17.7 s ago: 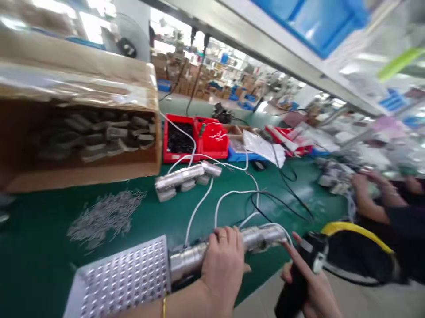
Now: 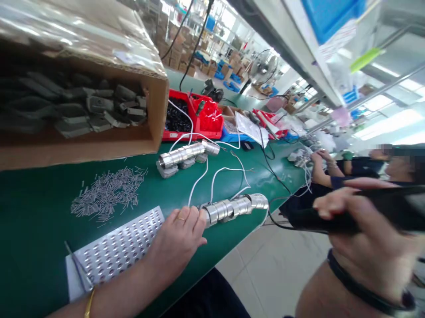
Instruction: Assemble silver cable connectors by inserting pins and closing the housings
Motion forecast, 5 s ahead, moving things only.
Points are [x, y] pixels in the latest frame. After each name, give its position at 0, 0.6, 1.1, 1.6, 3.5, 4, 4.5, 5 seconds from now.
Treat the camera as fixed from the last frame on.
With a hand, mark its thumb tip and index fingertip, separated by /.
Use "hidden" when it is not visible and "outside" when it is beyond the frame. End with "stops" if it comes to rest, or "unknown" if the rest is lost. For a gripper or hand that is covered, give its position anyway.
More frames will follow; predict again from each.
black electric screwdriver: [359, 213] [283, 214] [281, 210] [278, 198] [273, 166] [213, 145] [233, 185] hidden
long row of silver cabled connectors: [218, 212] [225, 209] [231, 206] [225, 194] [257, 166] stops
short row of silver cabled connectors: [187, 157] [187, 157] [187, 157] [187, 157] [187, 157] [195, 153] [205, 189] [229, 199]
left hand: [203, 233]/[206, 213] [218, 207]/[210, 199] [247, 197]/[239, 182] [257, 201]/[246, 191] [229, 163]/[227, 153] [198, 160]/[192, 148] [209, 197]/[206, 184] [242, 197]/[239, 183]
right hand: [342, 193]/[346, 186] [273, 215]/[267, 196] [269, 214]/[264, 197] [267, 192]/[261, 188] [263, 167]/[269, 162] [217, 156]/[213, 143] [236, 187]/[229, 179] unknown

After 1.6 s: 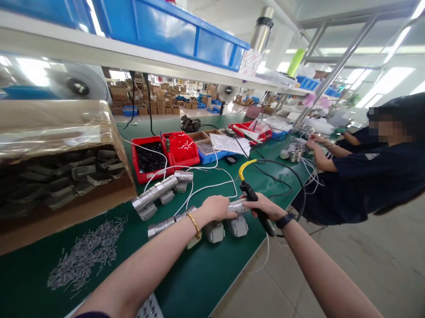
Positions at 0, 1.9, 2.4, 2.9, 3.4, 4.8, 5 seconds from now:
black electric screwdriver: [258, 208] [248, 175] [183, 174] [206, 209] hidden [252, 210] [249, 209]
long row of silver cabled connectors: [205, 221] [229, 180] stops
short row of silver cabled connectors: [161, 192] [161, 192] [167, 188] [177, 222] [193, 227] [196, 233] [197, 233]
left hand: [237, 219]/[226, 210] [196, 188]/[193, 179] [170, 194]/[163, 184] [182, 230]/[177, 216] [205, 221]/[204, 206] [222, 214]/[224, 218] [221, 213]/[224, 218]
right hand: [242, 205]/[241, 202] [239, 179]/[245, 172] [190, 183]/[184, 173] [209, 210]/[200, 204] unknown

